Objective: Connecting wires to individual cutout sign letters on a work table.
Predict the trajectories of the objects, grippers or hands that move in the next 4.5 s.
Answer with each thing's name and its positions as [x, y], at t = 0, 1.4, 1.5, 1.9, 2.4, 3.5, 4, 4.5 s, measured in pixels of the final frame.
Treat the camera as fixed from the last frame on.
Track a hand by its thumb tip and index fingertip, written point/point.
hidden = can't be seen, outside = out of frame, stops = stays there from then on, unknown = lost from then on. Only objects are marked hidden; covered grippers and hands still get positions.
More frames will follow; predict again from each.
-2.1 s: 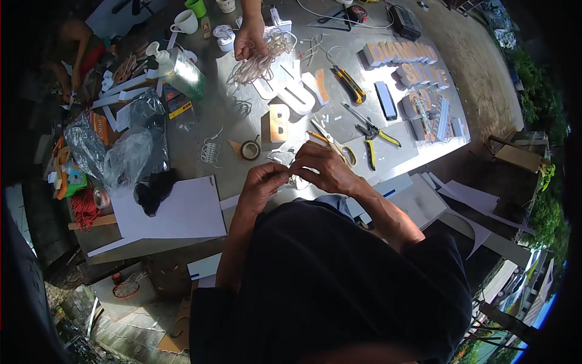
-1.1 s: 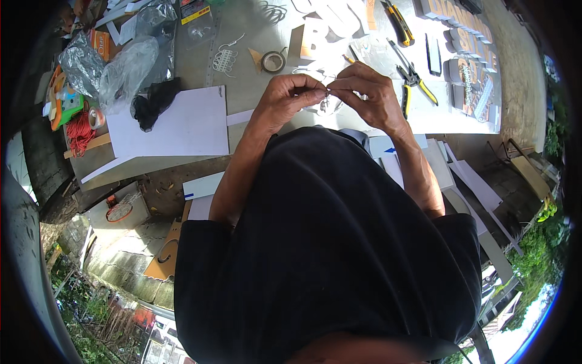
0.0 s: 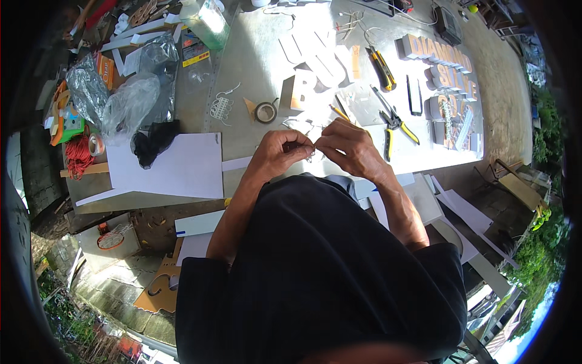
left hand: [310, 151]/[310, 150] [308, 146]/[307, 144] [308, 147]/[307, 146] [310, 151]/[309, 148] [303, 151]/[304, 149] [305, 137]/[307, 134] [311, 149]/[311, 145] [316, 148]/[315, 144]
right hand: [324, 151]/[321, 144] [323, 148]/[320, 145] [322, 149]/[319, 145] [324, 149]/[321, 144] [319, 152]/[315, 138] [314, 152]/[313, 129] [326, 149]/[325, 137] [328, 147]/[327, 141]

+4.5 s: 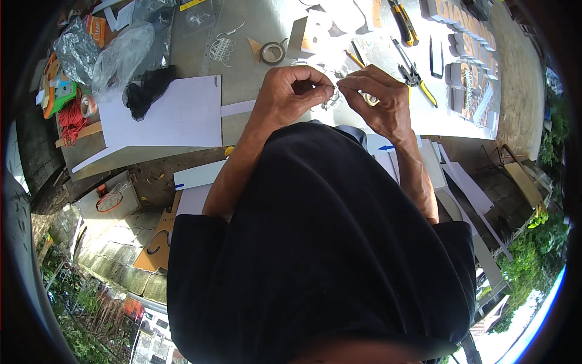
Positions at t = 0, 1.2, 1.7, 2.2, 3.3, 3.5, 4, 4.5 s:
left hand: [330, 91]/[330, 88] [327, 98]/[327, 96] [330, 96]/[331, 93] [326, 92]/[327, 86] [334, 101]/[333, 96] [338, 102]/[337, 95] [326, 87]/[326, 86] [326, 81]/[327, 80]
right hand: [345, 91]/[344, 85] [347, 98]/[343, 95] [347, 98]/[342, 94] [341, 98]/[341, 95] [348, 101]/[345, 94] [353, 98]/[352, 96] [337, 100]/[340, 89] [327, 105]/[323, 97]

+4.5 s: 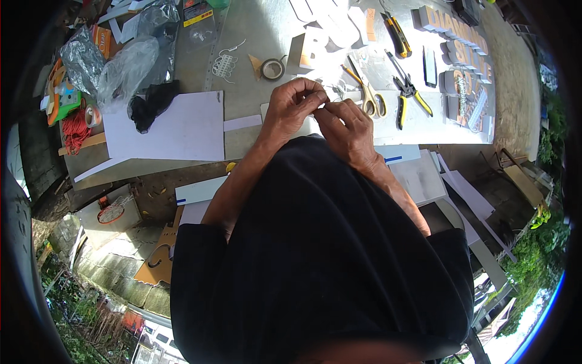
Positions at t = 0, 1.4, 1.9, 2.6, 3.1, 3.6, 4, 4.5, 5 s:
white LED module string with thin wires: [323, 106] [324, 115] [326, 113] [330, 122] [313, 129] [320, 116] [313, 125] [316, 118] [314, 123]
left hand: [324, 95]/[324, 94] [322, 109]/[322, 105] [323, 110]/[323, 108] [327, 118]/[326, 114] [317, 120]/[322, 118] [319, 112]/[318, 109] stops
right hand: [325, 118]/[321, 110] [337, 112]/[335, 103] [338, 109]/[341, 100] [337, 118]/[338, 119] [342, 123]/[330, 111] [330, 112]/[330, 103] [337, 118]/[328, 108] [335, 108]/[337, 98] [336, 111]/[335, 105]

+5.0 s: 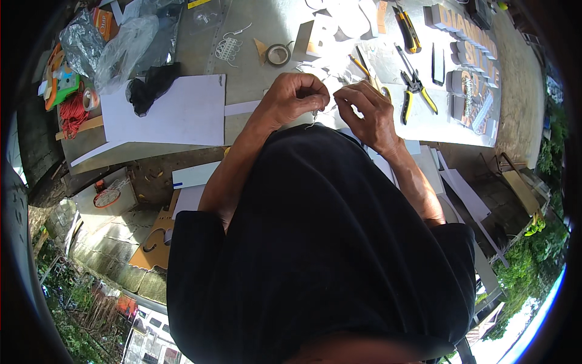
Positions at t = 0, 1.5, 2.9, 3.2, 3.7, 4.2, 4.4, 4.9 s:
white LED module string with thin wires: [318, 112] [321, 114] [274, 91] [281, 93] [275, 97] [293, 89] [296, 87] [306, 102]
short thin wire piece: hidden hidden hidden hidden [380, 54] [332, 70] [323, 76] [314, 82]
left hand: [322, 101]/[326, 100] [327, 105]/[330, 101] [274, 69]/[277, 69] [283, 74]/[285, 75] [273, 78]/[276, 79] [297, 72]/[299, 70] [299, 71]/[300, 70] [310, 87]/[313, 85]
right hand: [341, 101]/[340, 95] [335, 104]/[332, 97] [405, 50]/[404, 43] [393, 5]/outside [384, 54]/[386, 53] [346, 73]/[342, 66] [336, 85]/[332, 75] [323, 86]/[318, 75]

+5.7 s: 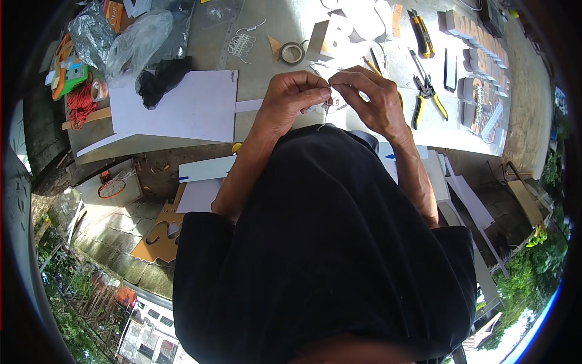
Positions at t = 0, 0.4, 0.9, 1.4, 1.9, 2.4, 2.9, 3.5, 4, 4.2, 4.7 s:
white LED module string with thin wires: [321, 106] [319, 109] [321, 102] [325, 106] [322, 119] [316, 116] [319, 96] [325, 95] [323, 99] [319, 99] [333, 101]
left hand: [326, 92]/[327, 92] [325, 94]/[327, 94] [325, 87]/[327, 85] [328, 93]/[329, 90] [332, 104]/[334, 103] [330, 103]/[332, 102] [321, 82]/[323, 82] [321, 77]/[324, 78] [319, 82]/[322, 80] [318, 84]/[320, 80] [322, 94]/[321, 87]
right hand: [339, 89]/[335, 81] [337, 93]/[334, 84] [338, 91]/[336, 82] [337, 91]/[334, 83] [345, 103]/[350, 97] [346, 104]/[341, 96] [364, 80]/[365, 72] [331, 103]/[339, 89] [330, 98]/[337, 82] [327, 104]/[333, 82] [338, 97]/[340, 82]

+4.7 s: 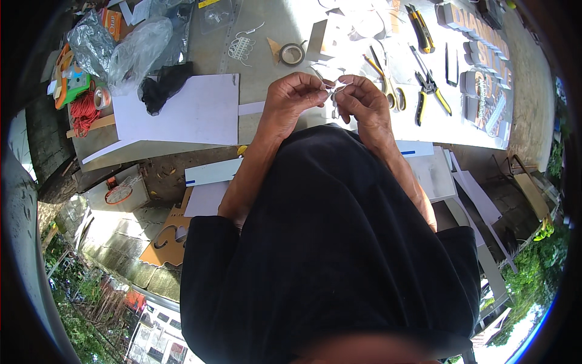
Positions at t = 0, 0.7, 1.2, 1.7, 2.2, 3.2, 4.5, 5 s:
white LED module string with thin wires: [335, 100] [343, 100] [343, 109] [344, 111] [337, 114] [339, 105] [336, 106] [331, 111]
left hand: [323, 94]/[322, 87] [320, 99]/[324, 84] [325, 107]/[329, 96] [326, 97]/[325, 88] [328, 95]/[323, 90] [327, 93]/[323, 88] [345, 103]/[344, 89] [337, 92]/[338, 91]
right hand: [339, 96]/[341, 81] [346, 97]/[340, 90] [345, 99]/[339, 100] [345, 95]/[339, 103] [338, 102]/[336, 101] [345, 106]/[344, 101] [352, 103]/[349, 97] [351, 103]/[349, 96]

